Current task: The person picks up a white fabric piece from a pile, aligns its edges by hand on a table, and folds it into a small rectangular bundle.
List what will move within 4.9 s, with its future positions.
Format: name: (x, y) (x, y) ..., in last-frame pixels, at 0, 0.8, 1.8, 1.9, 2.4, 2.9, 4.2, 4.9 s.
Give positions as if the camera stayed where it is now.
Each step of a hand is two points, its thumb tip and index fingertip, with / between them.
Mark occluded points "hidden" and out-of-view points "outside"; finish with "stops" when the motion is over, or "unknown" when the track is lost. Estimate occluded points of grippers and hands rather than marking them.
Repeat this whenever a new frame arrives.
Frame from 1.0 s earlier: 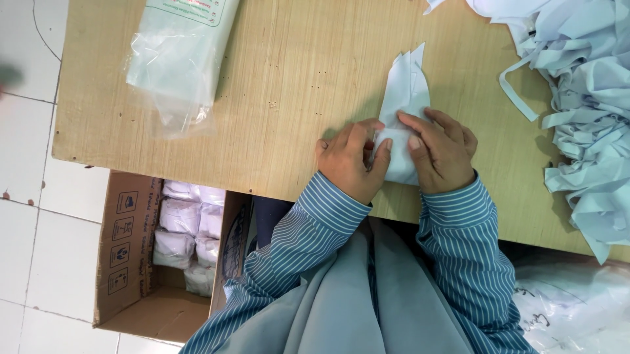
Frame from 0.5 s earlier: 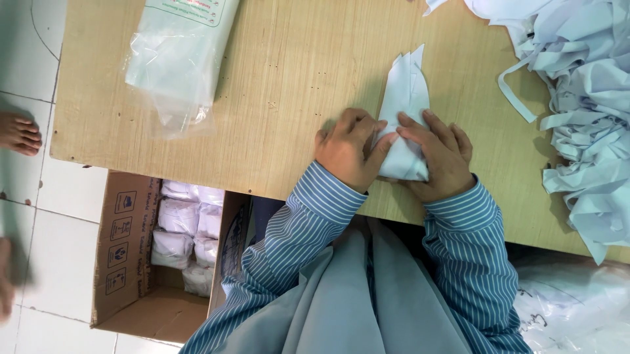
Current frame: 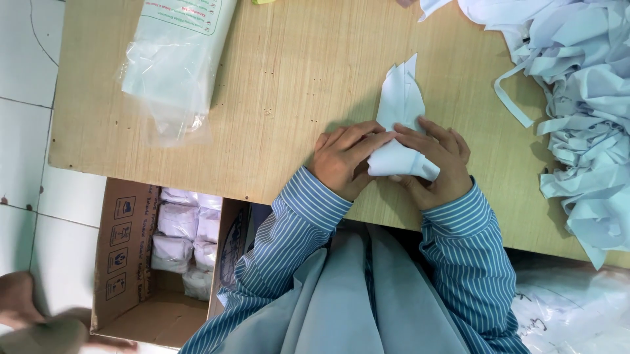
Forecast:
white fabric piece: (402, 133) (412, 140) (408, 144) (410, 143) (413, 139) (410, 147) (406, 146) (399, 150)
left hand: (382, 171)/(389, 133) (393, 166)/(382, 132) (384, 168)/(377, 138) (390, 162)/(379, 136) (400, 146)/(378, 141) (403, 151)/(383, 142) (400, 145)/(376, 143) (392, 155)/(377, 134)
right hand: (383, 176)/(398, 137) (434, 151)/(429, 133) (400, 173)/(420, 142) (411, 160)/(423, 140) (414, 144)/(430, 136) (413, 150)/(421, 127) (412, 151)/(423, 100) (393, 158)/(403, 128)

